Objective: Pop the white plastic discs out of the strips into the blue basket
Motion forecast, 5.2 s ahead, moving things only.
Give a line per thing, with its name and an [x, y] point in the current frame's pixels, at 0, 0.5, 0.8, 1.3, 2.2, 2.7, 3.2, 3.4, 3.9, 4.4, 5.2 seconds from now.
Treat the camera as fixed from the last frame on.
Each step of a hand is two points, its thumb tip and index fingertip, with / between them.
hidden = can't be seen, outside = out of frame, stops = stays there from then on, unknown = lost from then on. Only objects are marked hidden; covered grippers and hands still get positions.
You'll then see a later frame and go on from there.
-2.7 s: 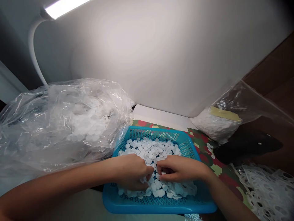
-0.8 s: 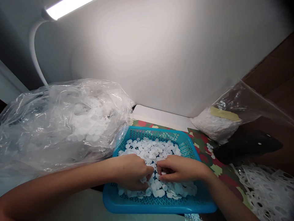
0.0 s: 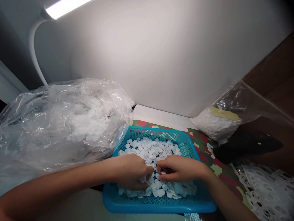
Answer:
right hand: [163, 179]/[163, 178] [163, 179]/[163, 178] [162, 178]/[164, 178] [162, 173]/[159, 173] [160, 161]/[156, 158] [159, 173]/[166, 166] [160, 161]/[153, 163] [159, 163]/[153, 160] [161, 160]/[155, 161] [162, 162]/[155, 155] [158, 162]/[162, 164]

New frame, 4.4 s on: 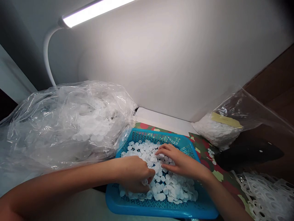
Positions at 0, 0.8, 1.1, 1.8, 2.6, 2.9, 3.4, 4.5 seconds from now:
right hand: [164, 166]/[157, 158] [160, 165]/[164, 167] [160, 164]/[162, 165] [164, 169]/[160, 164] [161, 161]/[163, 165] [160, 163]/[170, 170] [164, 160]/[175, 163] [162, 178]/[152, 155]

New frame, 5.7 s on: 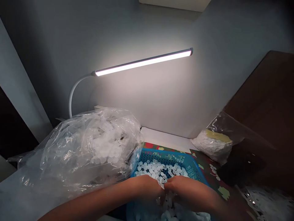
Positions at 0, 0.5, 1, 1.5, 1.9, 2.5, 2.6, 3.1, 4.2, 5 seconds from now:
white perforated plastic strip: hidden hidden hidden hidden [165, 193] [184, 178] [185, 178] [190, 185] [184, 177] [168, 166]
left hand: [160, 212]/[162, 207] [163, 210]/[161, 204] [163, 202]/[159, 201] [164, 203]/[161, 202] [177, 200]/[170, 200] [179, 125]/[179, 136] [176, 127]/[177, 135] [175, 124]/[172, 140] [193, 140]/[182, 146] [169, 125]/[161, 130]

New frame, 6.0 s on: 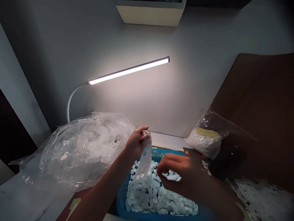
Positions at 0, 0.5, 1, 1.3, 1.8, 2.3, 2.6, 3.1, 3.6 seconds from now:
white perforated plastic strip: [145, 160] [144, 159] [144, 160] [147, 163] [146, 163] [137, 157] [142, 158] [166, 160] [160, 163]
left hand: [149, 126]/[141, 133] [156, 133]/[150, 136] [158, 135]/[149, 137] [163, 140]/[155, 140] [158, 136]/[151, 139] [149, 130]/[144, 130] [154, 140]/[154, 132] [154, 137]/[159, 138] [159, 137]/[158, 144]
right hand: [165, 174]/[161, 178] [165, 156]/[158, 144] [161, 155]/[158, 145] [163, 153]/[161, 148] [165, 159]/[162, 162] [169, 180]/[167, 181] [161, 157]/[157, 141] [165, 148]/[163, 141] [163, 147]/[163, 141]

